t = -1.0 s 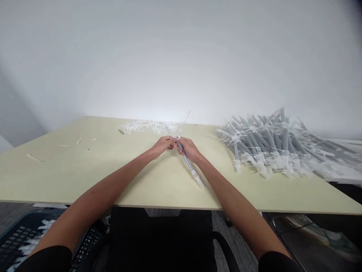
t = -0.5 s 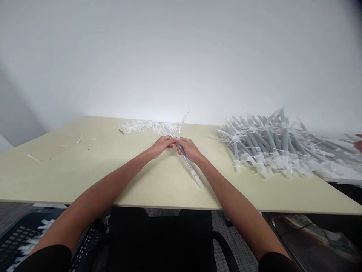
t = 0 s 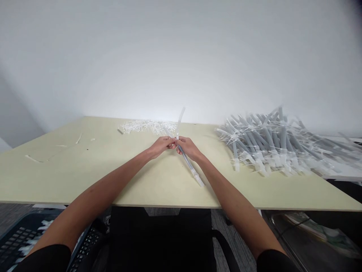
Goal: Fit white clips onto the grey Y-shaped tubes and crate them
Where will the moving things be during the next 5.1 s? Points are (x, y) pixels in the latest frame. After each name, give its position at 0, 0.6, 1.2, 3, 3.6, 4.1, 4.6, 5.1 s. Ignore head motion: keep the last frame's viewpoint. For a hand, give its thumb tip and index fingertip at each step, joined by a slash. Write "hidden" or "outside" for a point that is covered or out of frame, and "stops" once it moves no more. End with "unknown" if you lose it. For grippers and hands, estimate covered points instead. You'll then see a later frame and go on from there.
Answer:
grey Y-shaped tube: (180, 147) (183, 146) (185, 141) stops
white zip-tie clip: hidden hidden hidden (155, 138) (152, 137) (154, 134) (177, 138) (173, 133)
left hand: (176, 139)/(172, 145) (177, 140)/(173, 149) (165, 136)/(165, 135) (152, 139)/(155, 138) (149, 138)/(150, 139) (154, 134)/(154, 134) (175, 138)/(177, 139) (170, 133)/(172, 134)
right hand: (175, 141)/(174, 144) (177, 137)/(177, 141) (183, 131)/(183, 137) (181, 135)/(179, 136) stops

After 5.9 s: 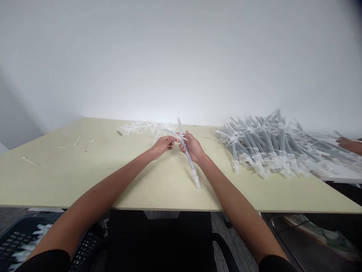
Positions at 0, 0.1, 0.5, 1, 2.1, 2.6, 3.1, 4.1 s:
right hand: (186, 132)/(179, 134) (187, 131)/(179, 136) (184, 132)/(182, 138) (183, 133)/(184, 137) (183, 133)/(184, 135) (182, 133)/(181, 136) (179, 138)/(180, 136) (182, 137)/(182, 139)

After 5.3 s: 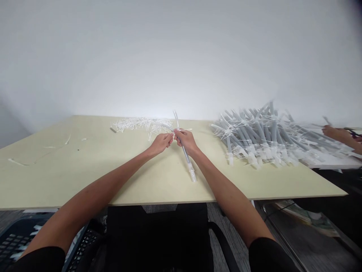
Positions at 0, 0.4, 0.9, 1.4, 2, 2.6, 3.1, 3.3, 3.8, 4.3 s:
white zip-tie clip: hidden hidden hidden hidden hidden hidden hidden (162, 135) (170, 135) (171, 135)
left hand: (173, 134)/(170, 144) (172, 131)/(174, 137) (174, 133)/(173, 137) (171, 131)/(172, 142) (171, 134)/(170, 144) (153, 140)/(152, 138) unknown
right hand: (175, 130)/(176, 137) (177, 128)/(176, 136) (175, 129)/(174, 136) (177, 128)/(175, 134) (172, 134)/(172, 135) (177, 133)/(182, 123) (176, 130)/(177, 129) (178, 128)/(177, 129) (178, 130)/(179, 130) (182, 130)/(174, 131)

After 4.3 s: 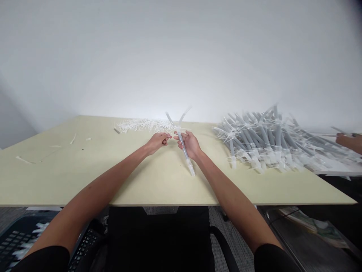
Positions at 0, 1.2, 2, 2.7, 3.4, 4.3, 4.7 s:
right hand: (185, 132)/(177, 133) (178, 132)/(179, 136) (177, 133)/(180, 135) (174, 135)/(178, 135) (177, 134)/(177, 137) (177, 134)/(177, 139) (179, 132)/(178, 136)

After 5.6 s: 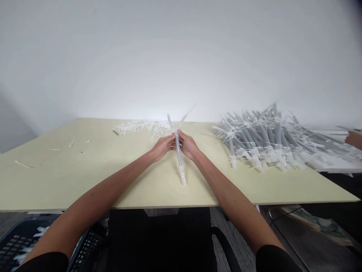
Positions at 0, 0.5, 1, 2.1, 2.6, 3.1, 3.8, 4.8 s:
grey Y-shaped tube: (177, 141) (176, 142) (175, 142) (180, 139) (179, 138) (178, 137) (182, 128) (183, 121)
left hand: (175, 135)/(180, 140) (176, 135)/(181, 140) (173, 134)/(173, 143) (178, 138)/(181, 145) (181, 140)/(183, 146) (180, 140)/(182, 145) (166, 134)/(168, 139) (150, 139)/(153, 140)
right hand: (180, 130)/(174, 135) (178, 132)/(176, 137) (177, 133)/(175, 136) (184, 128)/(178, 131) (182, 128)/(174, 132) (182, 128)/(171, 132) (184, 128)/(180, 126) (179, 132)/(179, 128)

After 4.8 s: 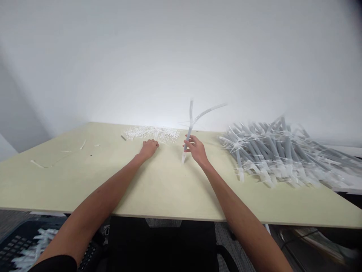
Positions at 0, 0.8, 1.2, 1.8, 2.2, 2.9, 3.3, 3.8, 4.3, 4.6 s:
left hand: (156, 146)/(158, 147) (172, 148)/(173, 148) (177, 150)/(178, 150) (185, 157)/(184, 151) (185, 155)/(184, 151) (181, 152)/(176, 152) (181, 152)/(177, 152) (177, 150)/(179, 151) stops
right hand: (186, 141)/(186, 136) (185, 144)/(185, 146) (182, 145)/(183, 150) (184, 146)/(183, 152) (184, 146)/(183, 152) (182, 145)/(181, 149) (179, 149)/(180, 149) (179, 152)/(180, 151) stops

